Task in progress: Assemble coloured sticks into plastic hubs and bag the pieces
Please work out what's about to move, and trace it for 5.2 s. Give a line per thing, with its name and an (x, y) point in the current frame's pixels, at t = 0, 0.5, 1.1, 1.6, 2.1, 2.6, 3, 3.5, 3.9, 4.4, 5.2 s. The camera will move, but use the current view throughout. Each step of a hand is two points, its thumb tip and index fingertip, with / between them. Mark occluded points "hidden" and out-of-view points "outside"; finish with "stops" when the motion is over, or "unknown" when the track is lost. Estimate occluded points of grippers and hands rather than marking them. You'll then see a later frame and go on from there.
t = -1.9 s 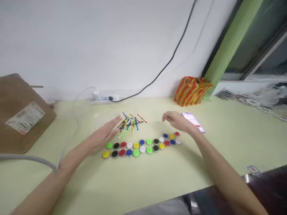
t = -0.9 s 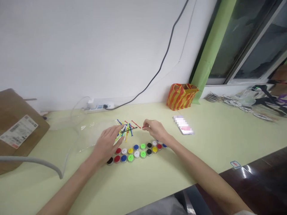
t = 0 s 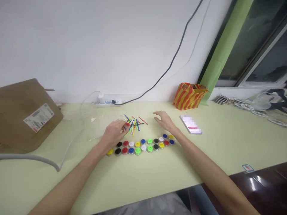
red plastic hub: (127, 125) (125, 124) (129, 126) (132, 128) (132, 129) (136, 131) (136, 132) (136, 132) (136, 136) (138, 136) hidden
red stick: (143, 120) (143, 120) (152, 125) (152, 126) (146, 118) (136, 127) (133, 130) (134, 132) (136, 134) (139, 134) (163, 118)
left hand: (128, 127)/(126, 128) (126, 127)/(128, 126) (130, 128)/(128, 130) (133, 131)/(132, 132) (135, 131)/(131, 133) (137, 133)/(135, 134) (139, 134)/(138, 135) (137, 134)/(137, 139) (143, 140)/(135, 140) (140, 137)/(139, 141) (135, 131)/(139, 127)
right hand: (156, 118)/(153, 114) (147, 127)/(146, 125) (157, 126)/(156, 127) (156, 127)/(155, 127) (150, 122)/(149, 119) (137, 128)/(138, 128) (135, 131)/(139, 131) (135, 132)/(140, 133) (137, 134)/(140, 133) (136, 136)/(144, 136) (165, 120)/(166, 122)

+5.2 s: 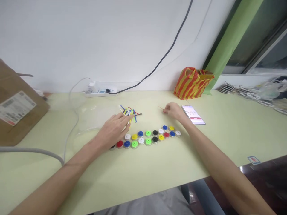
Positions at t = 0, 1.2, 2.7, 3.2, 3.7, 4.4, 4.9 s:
yellow plastic hub: (171, 128) (161, 112) (124, 122) (131, 125) (129, 124) (129, 124) (131, 127)
black stick: (137, 114) (137, 114) (135, 110) (132, 119) (131, 120) (129, 120) (131, 123)
left hand: (129, 124)/(135, 118) (134, 125)/(139, 117) (127, 124)/(125, 123) (137, 127)/(135, 126) (130, 118)/(132, 124) (131, 119)/(128, 125) (133, 120)/(132, 126)
right hand: (165, 111)/(165, 112) (160, 111)/(160, 113) (134, 111)/(135, 113) (135, 122)/(137, 123) (132, 123)/(135, 123) (129, 122)/(135, 122) (130, 124)/(138, 125)

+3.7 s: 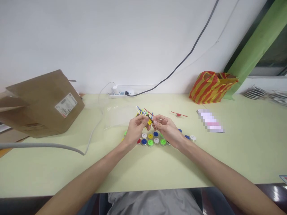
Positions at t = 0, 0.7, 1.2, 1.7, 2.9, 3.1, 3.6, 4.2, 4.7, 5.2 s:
yellow plastic hub: (150, 122) (149, 125) (151, 125) (149, 122) (136, 114) (138, 115) (138, 113) (139, 113) (149, 119) (153, 122)
yellow stick: hidden hidden hidden hidden hidden hidden hidden (149, 115) (157, 117) (151, 118)
left hand: (150, 117)/(150, 123) (150, 118)/(147, 123) (153, 119)/(151, 124) (151, 117)/(148, 122) (137, 110)/(136, 113) (140, 111)/(136, 112) (137, 114)/(134, 112) (135, 110)/(136, 112) (151, 122)/(148, 116) (155, 124)/(149, 116)
right hand: (152, 122)/(153, 122) (150, 121)/(153, 121) (151, 122)/(157, 124) (148, 123)/(150, 120) (156, 114)/(153, 114) (150, 112)/(148, 112) (146, 119)/(146, 119) (149, 111)/(149, 112) (157, 118)/(162, 118) (155, 122)/(155, 123)

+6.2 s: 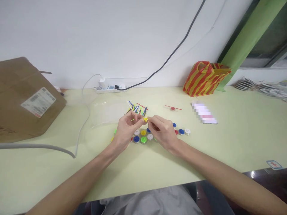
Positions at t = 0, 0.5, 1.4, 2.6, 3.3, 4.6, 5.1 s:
yellow plastic hub: (146, 119) (144, 117) (172, 110) (173, 109) hidden hidden hidden
yellow stick: (146, 119) (146, 116) (171, 108) (172, 108) hidden hidden hidden
blue plastic hub: (174, 125) (174, 125) (174, 125) (174, 125) (172, 117) (130, 111) (129, 110)
left hand: (146, 120)/(137, 123) (147, 120)/(139, 125) (147, 120)/(141, 124) (141, 118)/(138, 122) (143, 117)/(140, 121) (130, 109)/(128, 111) (129, 108)/(130, 108)
right hand: (151, 122)/(149, 128) (145, 119)/(148, 120) (175, 110)/(174, 110) (176, 110)/(174, 111) (171, 116)/(173, 118) (143, 111)/(141, 113) (144, 109)/(142, 111)

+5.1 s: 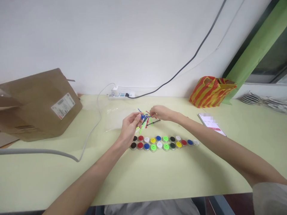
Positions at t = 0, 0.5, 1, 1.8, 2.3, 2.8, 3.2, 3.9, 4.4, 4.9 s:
blue plastic hub: (143, 117) (151, 122) (159, 126) (163, 124) (161, 124) (175, 109) (177, 115) (176, 117) (179, 118) (179, 118)
blue stick: (148, 118) (161, 121) (170, 126) (170, 125) (168, 124) (179, 108) (176, 113) (176, 116) (180, 118) (180, 118)
white plastic hub: (178, 138) (178, 138) (178, 138) (178, 138) (178, 138) (178, 138) (178, 138) (178, 138) (179, 135) (160, 126)
left hand: (144, 115)/(144, 115) (152, 120)/(147, 123) (159, 125)/(158, 126) (161, 124)/(157, 123) (159, 122)/(154, 121) (156, 120)/(154, 124) (156, 121)/(154, 123) (158, 123)/(156, 123) (159, 124)/(157, 125) (150, 118)/(149, 118)
right hand: (154, 117)/(152, 118) (155, 122)/(157, 121) (160, 128)/(161, 127) (159, 126)/(160, 124) (161, 124)/(159, 123) (173, 109)/(173, 110) (178, 116)/(176, 116) (178, 117)/(175, 118) (180, 137)/(181, 136) (162, 121)/(162, 121)

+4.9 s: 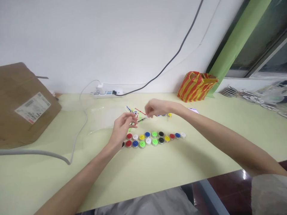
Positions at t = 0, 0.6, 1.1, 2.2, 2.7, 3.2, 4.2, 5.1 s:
white plastic hub: (148, 123) (121, 114) (117, 112) (147, 121) (149, 127) (148, 123) hidden hidden
black plastic hub: (161, 134) (161, 134) (161, 134) (161, 134) (161, 134) (161, 134) (161, 134) (143, 115)
left hand: (135, 116)/(136, 116) (124, 112)/(120, 113) (120, 111)/(121, 113) (145, 121)/(145, 123) (149, 126)/(147, 127) (148, 122)/(146, 121) (131, 115)/(132, 114) (140, 116)/(143, 116)
right hand: (150, 118)/(150, 118) (136, 118)/(136, 119) (136, 118)/(135, 120) (147, 119)/(148, 123) (148, 126)/(150, 126) (146, 120)/(149, 124) (157, 114)/(157, 112) (144, 115)/(144, 117)

